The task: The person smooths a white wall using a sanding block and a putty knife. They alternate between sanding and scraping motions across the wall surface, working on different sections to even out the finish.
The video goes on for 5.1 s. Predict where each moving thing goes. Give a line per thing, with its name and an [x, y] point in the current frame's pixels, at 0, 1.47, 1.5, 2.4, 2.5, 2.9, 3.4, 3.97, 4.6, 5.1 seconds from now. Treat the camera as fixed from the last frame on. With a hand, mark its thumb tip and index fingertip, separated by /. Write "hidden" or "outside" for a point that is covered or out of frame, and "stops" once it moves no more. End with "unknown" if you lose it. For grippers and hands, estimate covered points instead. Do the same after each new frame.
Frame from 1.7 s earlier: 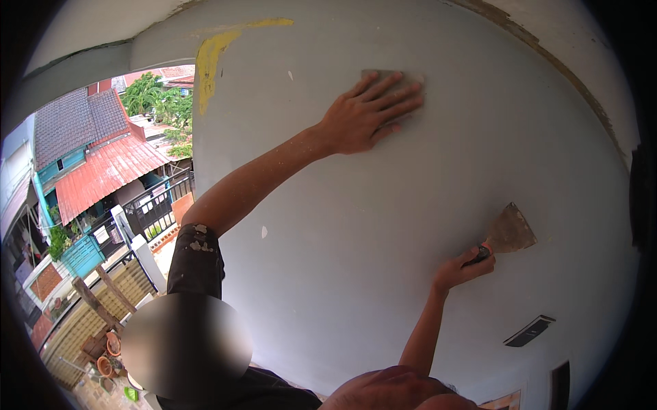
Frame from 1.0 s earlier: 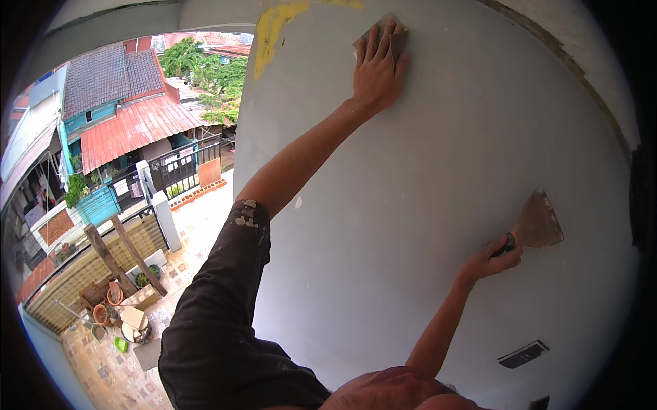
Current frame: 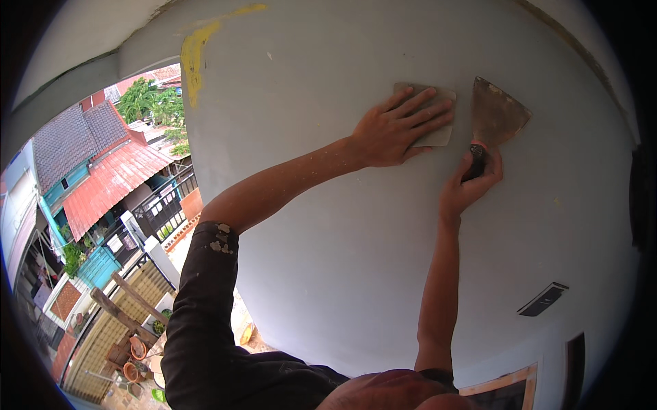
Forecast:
gray-brown sanding pad: [425, 114] [532, 83] [521, 60] [532, 122] [520, 186] [479, 202] [434, 206] [449, 172] [360, 246] [331, 259]
putty knife with black handle: [493, 125] [531, 185] [534, 186] [526, 241] [526, 242] [527, 243] [530, 244] [529, 241] [396, 207] [350, 221]
left hand: [427, 121]/[444, 90] [523, 91]/[540, 77] [521, 91]/[539, 75] [526, 154]/[542, 140] [518, 191]/[536, 181] [474, 211]/[497, 203] [428, 231]/[452, 217] [445, 212]/[465, 191] [355, 250]/[361, 250] [337, 247]/[342, 237]
right hand: [467, 153]/[493, 148] [500, 194]/[525, 199] [503, 195]/[527, 203] [497, 239]/[515, 256] [499, 240]/[516, 256] [501, 240]/[517, 255] [507, 241]/[522, 257] [504, 244]/[525, 252] [382, 241]/[404, 218] [343, 249]/[358, 234]

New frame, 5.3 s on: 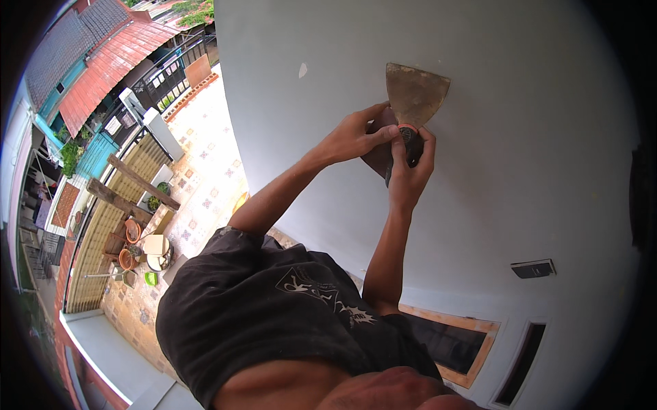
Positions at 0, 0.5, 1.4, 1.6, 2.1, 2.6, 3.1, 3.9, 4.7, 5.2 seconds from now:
gray-brown sanding pad: [380, 146] [365, 169] [535, 159] [554, 156] [588, 147] [534, 93] [406, 128] [435, 143] [552, 166] [557, 144]
putty knife with black handle: [414, 108] [380, 119] [335, 51] [330, 52] [339, 58] [355, 56] [360, 43] [345, 38] [338, 40] [348, 52]
left hand: [399, 128]/[391, 118] [385, 109]/[398, 122] [348, 56]/[371, 68] [349, 60]/[364, 72] [343, 51]/[345, 37] [349, 48]/[339, 47] [348, 43]/[342, 38] [340, 42]/[334, 33] [336, 43]/[329, 33] [342, 45]/[333, 42]
right hand: [396, 135]/[410, 125] [407, 157]/[395, 135] [509, 153]/[528, 153] [536, 137]/[554, 140] [565, 116]/[586, 121] [503, 87]/[526, 73] [387, 123]/[394, 107] [449, 155]/[469, 149] [531, 154]/[549, 152] [532, 137]/[551, 128]

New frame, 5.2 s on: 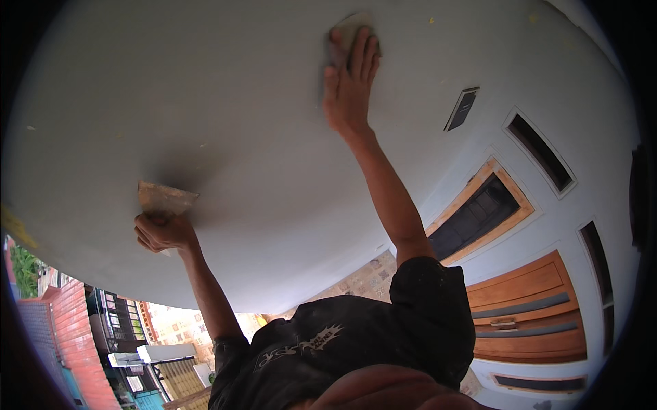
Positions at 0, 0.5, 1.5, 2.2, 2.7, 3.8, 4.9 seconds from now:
gray-brown sanding pad: [353, 39] [258, 85] outside [89, 62] hidden hidden [158, 197]
putty knife with black handle: [164, 203] [179, 202] [184, 202] [187, 198] [189, 193] [189, 192] [141, 245]
left hand: [156, 204]/[150, 212] [164, 208]/[161, 212] [167, 217]/[163, 208] [174, 215]/[168, 204] [179, 204]/[170, 199] [181, 201]/[171, 198] [144, 239]/[152, 246]
right hand: [330, 68]/[334, 36] [299, 55]/[300, 19] outside [103, 54]/[76, 44] unknown

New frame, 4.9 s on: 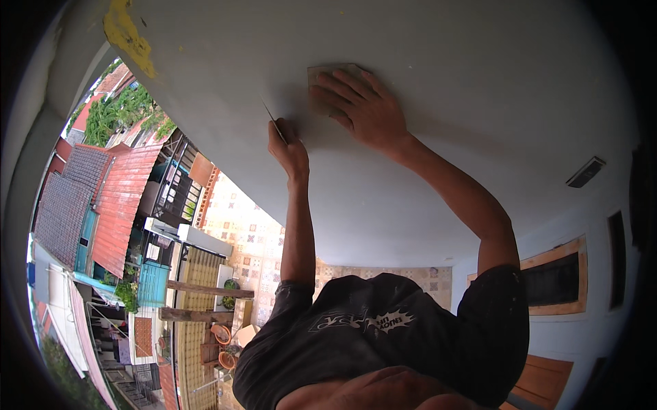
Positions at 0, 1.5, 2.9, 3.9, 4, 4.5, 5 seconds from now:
gray-brown sanding pad: [335, 89] [434, 37] [368, 72] [314, 15] outside outside [307, 13]
putty knife with black handle: [276, 126] [300, 127] [311, 125] [312, 122] [313, 120] [312, 122] [307, 125]
left hand: [283, 122]/[288, 133] [297, 135]/[297, 136] [308, 131]/[304, 129] [312, 127]/[302, 130] [312, 130]/[302, 131] [313, 132]/[303, 131] [304, 130]/[301, 133]
right hand: [334, 101]/[322, 73] [400, 65]/[420, 36] [352, 80]/[348, 50] [310, 33]/outside outside outside [304, 30]/[282, 4]

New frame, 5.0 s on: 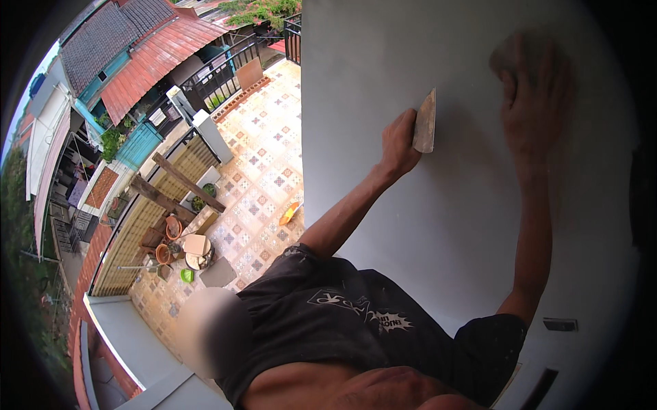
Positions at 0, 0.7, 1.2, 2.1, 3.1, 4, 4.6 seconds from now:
gray-brown sanding pad: [528, 61] [544, 24] [550, 46] [523, 136] [546, 180] [585, 230] [567, 221]
putty knife with black handle: [424, 125] [371, 118] [366, 116] [388, 151] [347, 160] [396, 166] [418, 158]
left hand: [418, 127]/[413, 127] [377, 120]/[373, 127] [373, 120]/[374, 125] [396, 161]/[395, 172] [360, 158]/[365, 170] [406, 168]/[406, 184] [409, 168]/[412, 165]
right hand: [510, 66]/[518, 33] [523, 47]/[539, 17] [526, 72]/[542, 46] [496, 151]/[517, 135] [507, 163]/[529, 154] [560, 218]/[579, 225] [545, 207]/[569, 207]

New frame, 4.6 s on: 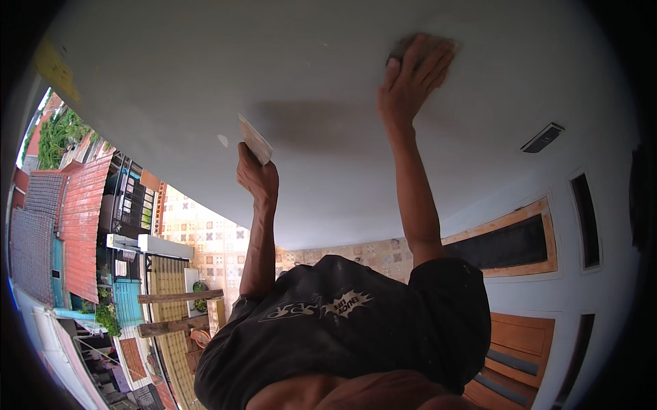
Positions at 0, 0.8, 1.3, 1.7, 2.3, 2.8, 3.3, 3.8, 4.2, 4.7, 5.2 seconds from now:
gray-brown sanding pad: [423, 56] outside hidden hidden hidden hidden hidden hidden hidden hidden hidden
putty knife with black handle: [255, 143] [251, 108] [254, 115] [255, 115] [228, 97] [229, 57] [241, 50] [222, 60] [227, 55] [213, 76] [215, 72]
left hand: [256, 157]/[254, 153] [258, 112]/[240, 113] [260, 115]/[243, 116] [259, 116]/[243, 116] [233, 90]/[218, 93] [220, 66]/[205, 63] [227, 71]/[214, 57] [211, 76]/[196, 67] [216, 77]/[200, 68] [208, 89]/[192, 84] [212, 91]/[196, 84]
right hand: [387, 69]/[411, 44] outside unknown

